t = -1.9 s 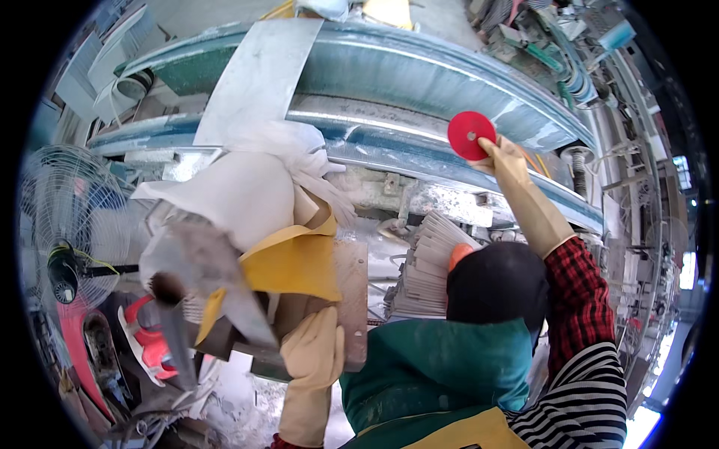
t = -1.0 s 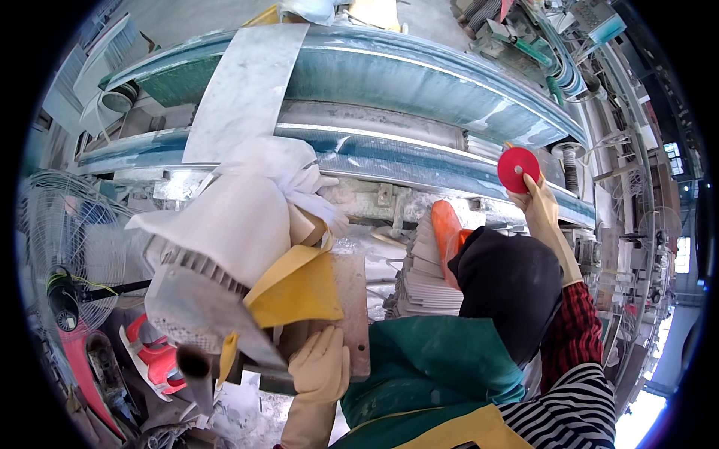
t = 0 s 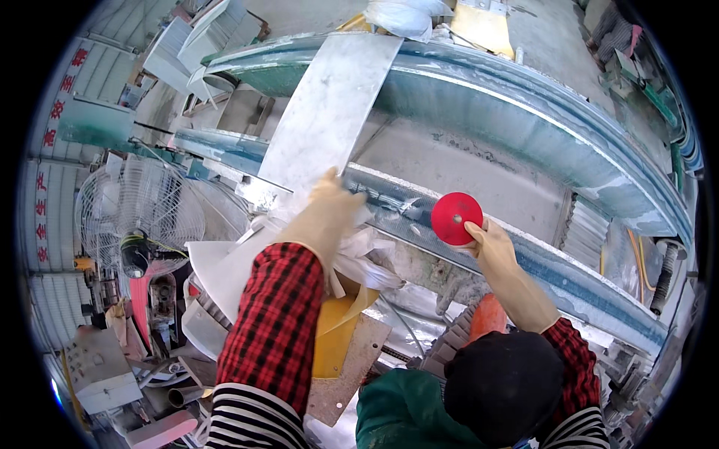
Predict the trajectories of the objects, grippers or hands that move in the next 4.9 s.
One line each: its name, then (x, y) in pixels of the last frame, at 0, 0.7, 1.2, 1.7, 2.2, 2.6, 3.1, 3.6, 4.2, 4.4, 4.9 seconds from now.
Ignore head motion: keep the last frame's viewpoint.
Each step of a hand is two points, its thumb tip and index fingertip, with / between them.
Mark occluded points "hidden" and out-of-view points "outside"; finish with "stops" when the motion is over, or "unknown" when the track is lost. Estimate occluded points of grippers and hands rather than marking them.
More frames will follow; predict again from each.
red polishing disc: (457, 219) (486, 233) (480, 228) (441, 185) (332, 191) (318, 209) (320, 212) (316, 217) (313, 224) stops
left hand: (350, 219)/(355, 197) (316, 227)/(311, 209) (313, 245)/(311, 213) (316, 259)/(315, 211) (314, 256)/(313, 219) (314, 255)/(318, 222) (315, 254)/(314, 221) (318, 255)/(316, 221) stops
right hand: (468, 220)/(462, 215) (494, 237)/(489, 233) (490, 229)/(485, 225) (449, 185)/(443, 185) (340, 189)/(344, 195) (331, 213)/(342, 218) (351, 234)/(351, 232) (329, 230)/(334, 233) (323, 234)/(324, 235) stops

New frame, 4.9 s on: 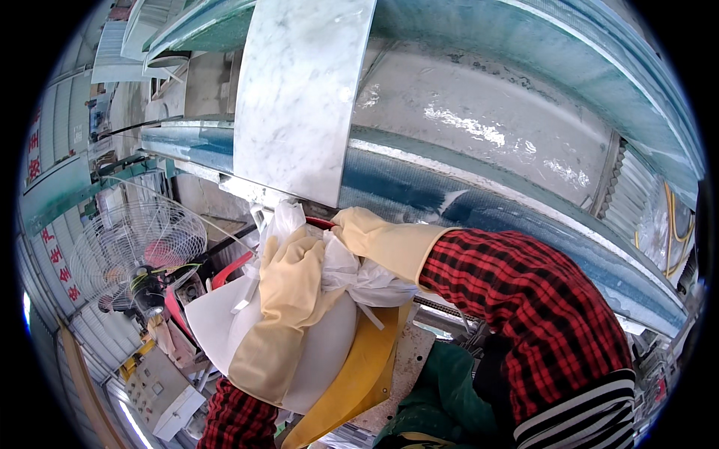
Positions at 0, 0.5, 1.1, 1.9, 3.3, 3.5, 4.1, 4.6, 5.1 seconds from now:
right hand: (332, 232)/(332, 230) (331, 234)/(332, 233) (332, 235)/(328, 236) (334, 240)/(331, 237) (336, 223)/(331, 223) (306, 225)/(295, 223) (321, 218)/(302, 223) (332, 228)/(320, 229) (311, 226)/(308, 226)

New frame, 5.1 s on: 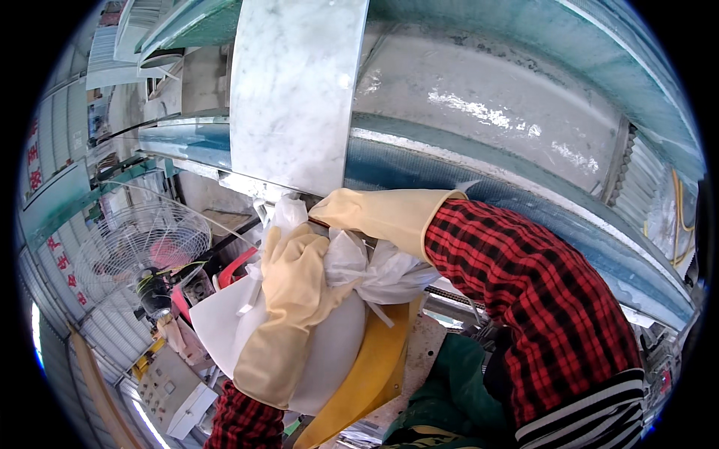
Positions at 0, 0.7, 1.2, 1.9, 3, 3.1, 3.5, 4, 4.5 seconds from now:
left hand: (352, 277)/(326, 245) (349, 276)/(328, 243) (350, 274)/(328, 243) (352, 271)/(330, 242) (354, 264)/(332, 209) (352, 262)/(329, 213) (356, 244)/(337, 210) (477, 201)/(462, 179) (460, 448)/(472, 440)
right hand: (315, 219)/(312, 219) (301, 205)/(304, 212) (297, 195)/(299, 207) (297, 197)/(301, 211) (300, 161)/(301, 174) (305, 137)/(309, 148) (546, 123)/(514, 122) (406, 372)/(391, 319) outside

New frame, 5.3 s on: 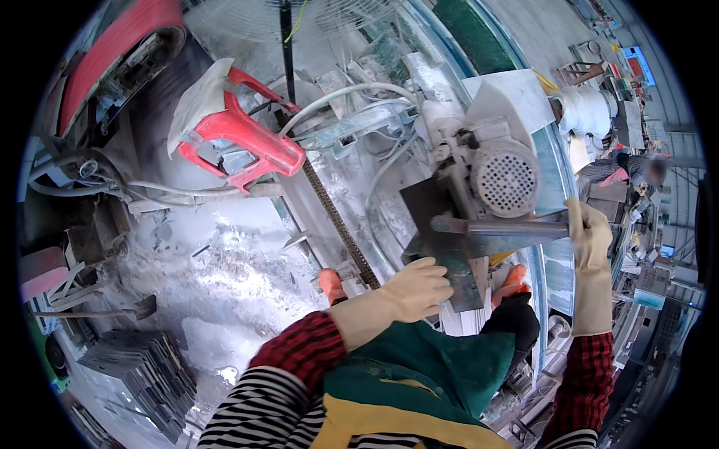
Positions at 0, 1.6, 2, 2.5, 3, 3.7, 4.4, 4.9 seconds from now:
metal crank handle: (511, 228) (430, 253) (394, 270) (410, 270) (429, 263) (380, 185) (391, 147) (422, 136)
left hand: (434, 312)/(444, 297) (412, 291)/(429, 289) (229, 306)/(229, 288) (202, 273)/(205, 269) (201, 186)/(200, 186) (229, 193)/(238, 188) (310, 88)/(325, 80) (392, 43)/(401, 47)
right hand: (574, 201)/(573, 211) (409, 289)/(429, 277) (381, 300)/(394, 288) (382, 301)/(392, 290) (373, 306)/(381, 299) (331, 168)/(330, 153) (346, 104)/(339, 100) (373, 242)/(378, 232)

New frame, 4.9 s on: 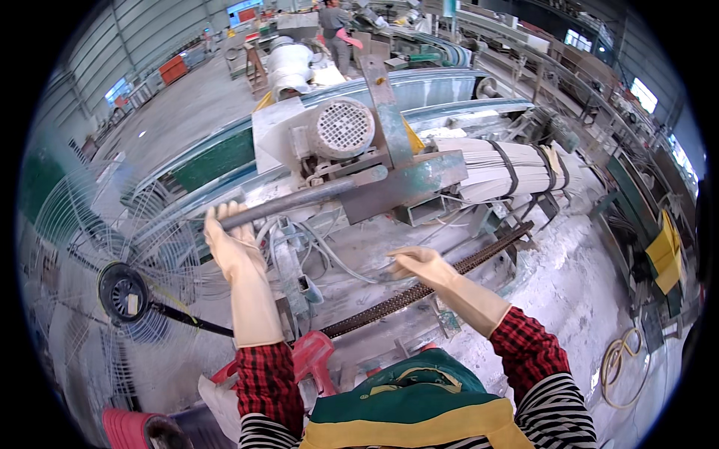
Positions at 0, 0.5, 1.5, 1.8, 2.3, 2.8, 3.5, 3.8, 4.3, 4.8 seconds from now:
metal crank handle: (299, 200) (283, 183) (381, 188) (368, 248) (371, 243) (366, 254) (272, 209) (321, 110) (348, 259) (328, 247)
left hand: (213, 210)/(218, 207) (188, 153)/(195, 158) (493, 208)/(482, 199) (436, 322)/(436, 328) (402, 347)/(403, 350) (330, 326)/(346, 329) (183, 180)/(203, 177) (356, 8)/(355, 20) (412, 343)/(409, 346) (339, 339)/(332, 320)
right hand: (398, 256)/(391, 254) (467, 151)/(469, 145) (472, 164)/(469, 160) (453, 247)/(438, 246) (361, 277)/(355, 284) (348, 281)/(345, 287) (453, 275)/(445, 272) (552, 313)/(547, 313) (467, 258)/(455, 258) (298, 282)/(301, 298)

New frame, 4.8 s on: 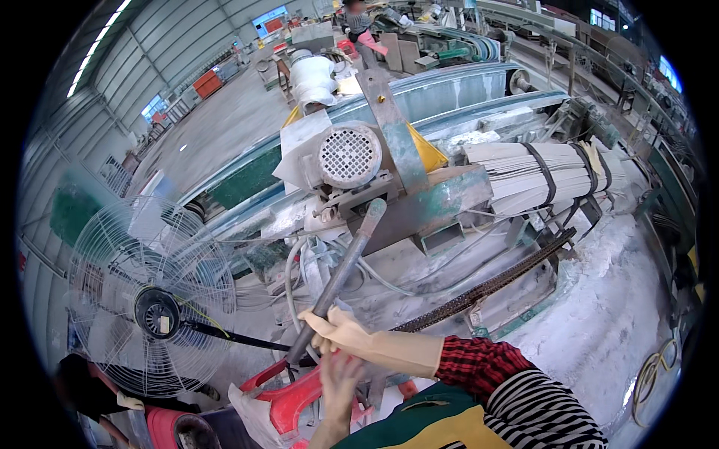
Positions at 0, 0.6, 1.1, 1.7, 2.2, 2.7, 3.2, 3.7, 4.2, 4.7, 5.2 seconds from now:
metal crank handle: (338, 280) (289, 207) (426, 223) (340, 277) (292, 226) (422, 222) (371, 271) (349, 272) (295, 242) (396, 203) (388, 263)
left hand: (345, 368)/(343, 348) (190, 180)/(201, 180) (511, 221)/(506, 217) (363, 366)/(360, 346) (202, 215)/(218, 208) (508, 235)/(494, 227) (422, 370)/(423, 366) (342, 349)/(353, 334) (212, 239)/(226, 225) (505, 170)/(491, 158) (404, 364)/(402, 361)
right hand: (306, 315)/(312, 327) (537, 311)/(532, 305) (574, 297)/(567, 293) (311, 301)/(314, 308) (425, 309)/(416, 300) (558, 316)/(551, 314) (376, 325)/(376, 317) (315, 307)/(312, 310) (483, 305)/(480, 298) (540, 293)/(535, 288) (389, 325)/(380, 313)

